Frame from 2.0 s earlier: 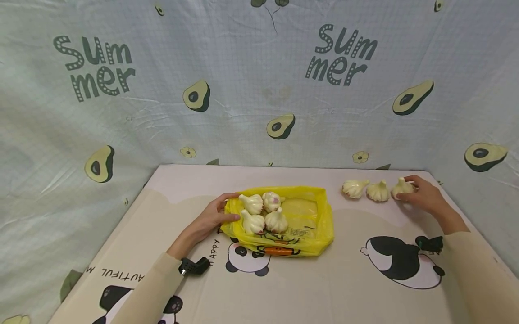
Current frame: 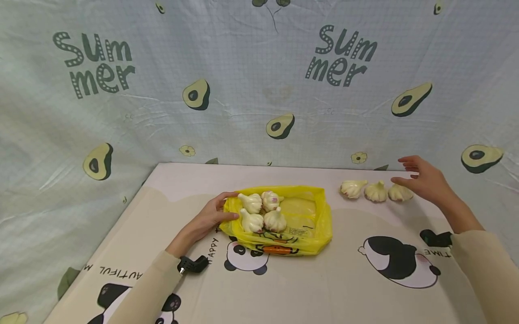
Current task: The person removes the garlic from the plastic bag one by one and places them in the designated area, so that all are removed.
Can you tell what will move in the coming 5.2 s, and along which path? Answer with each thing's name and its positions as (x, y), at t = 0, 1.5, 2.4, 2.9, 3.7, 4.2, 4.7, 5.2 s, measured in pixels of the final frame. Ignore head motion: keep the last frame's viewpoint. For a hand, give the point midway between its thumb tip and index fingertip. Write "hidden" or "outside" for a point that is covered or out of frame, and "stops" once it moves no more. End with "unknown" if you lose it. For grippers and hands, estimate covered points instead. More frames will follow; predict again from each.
white garlic bulb: (275, 221) (275, 221) (274, 221) (273, 220) (279, 211) (291, 203) (308, 202) (329, 200)
right hand: (391, 170) (277, 207) (265, 223) (265, 223) (271, 213) (283, 205) (300, 203) (321, 200)

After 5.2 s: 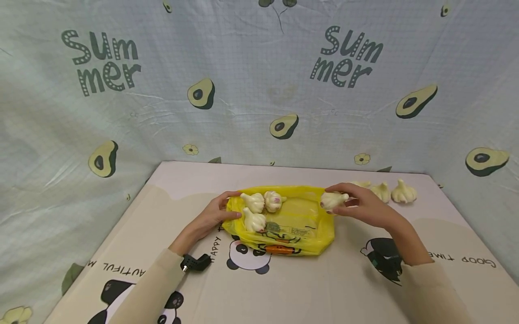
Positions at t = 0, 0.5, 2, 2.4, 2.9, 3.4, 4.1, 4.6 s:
white garlic bulb: (332, 201) (353, 200) (357, 212) stops
right hand: (325, 201) (347, 200) (354, 208) (355, 207) (354, 208) (353, 209) (355, 207) (360, 201)

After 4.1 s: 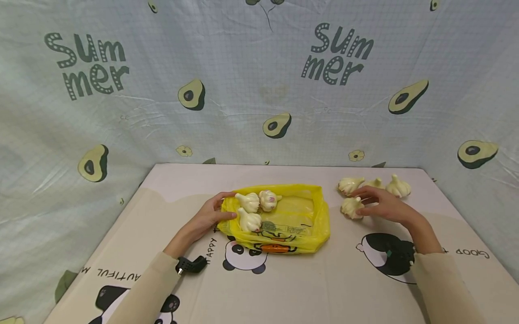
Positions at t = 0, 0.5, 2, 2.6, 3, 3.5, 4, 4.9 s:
right hand: (348, 204) (353, 198) (338, 190) (295, 194) (259, 204) (242, 215) (237, 218) (239, 225)

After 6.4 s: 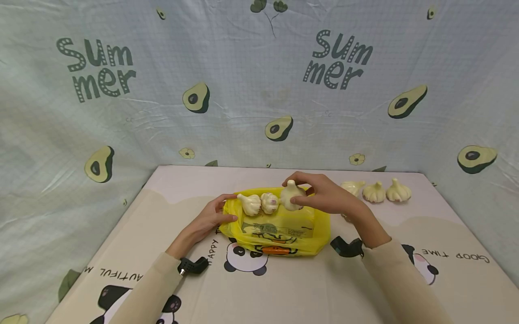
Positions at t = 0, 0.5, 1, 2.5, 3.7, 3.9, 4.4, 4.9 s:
white garlic bulb: (293, 196) (314, 197) (334, 197) (377, 193) (385, 205) (385, 207) stops
right hand: (283, 196) (306, 194) (327, 194) (372, 189) (379, 201) (379, 202) stops

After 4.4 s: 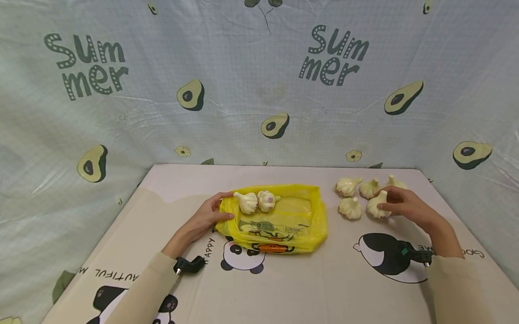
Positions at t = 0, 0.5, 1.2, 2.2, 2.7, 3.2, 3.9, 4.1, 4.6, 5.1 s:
right hand: (374, 201) (373, 201) (372, 203) (372, 203) (372, 203) (375, 205) (377, 204) (378, 201) (374, 189) (364, 181)

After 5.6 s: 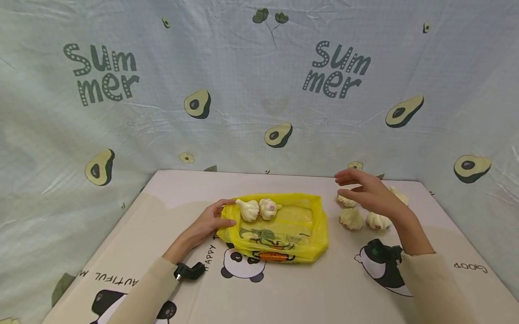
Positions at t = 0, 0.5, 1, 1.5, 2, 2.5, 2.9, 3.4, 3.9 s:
purple-tinged garlic bulb: (268, 209) (268, 209) (268, 209) (267, 209) (268, 211) (268, 214) (270, 211) (271, 200) (286, 193)
right hand: (333, 185) (286, 188) (259, 198) (259, 202) (262, 210) (260, 215) (260, 214) (263, 204) (276, 198)

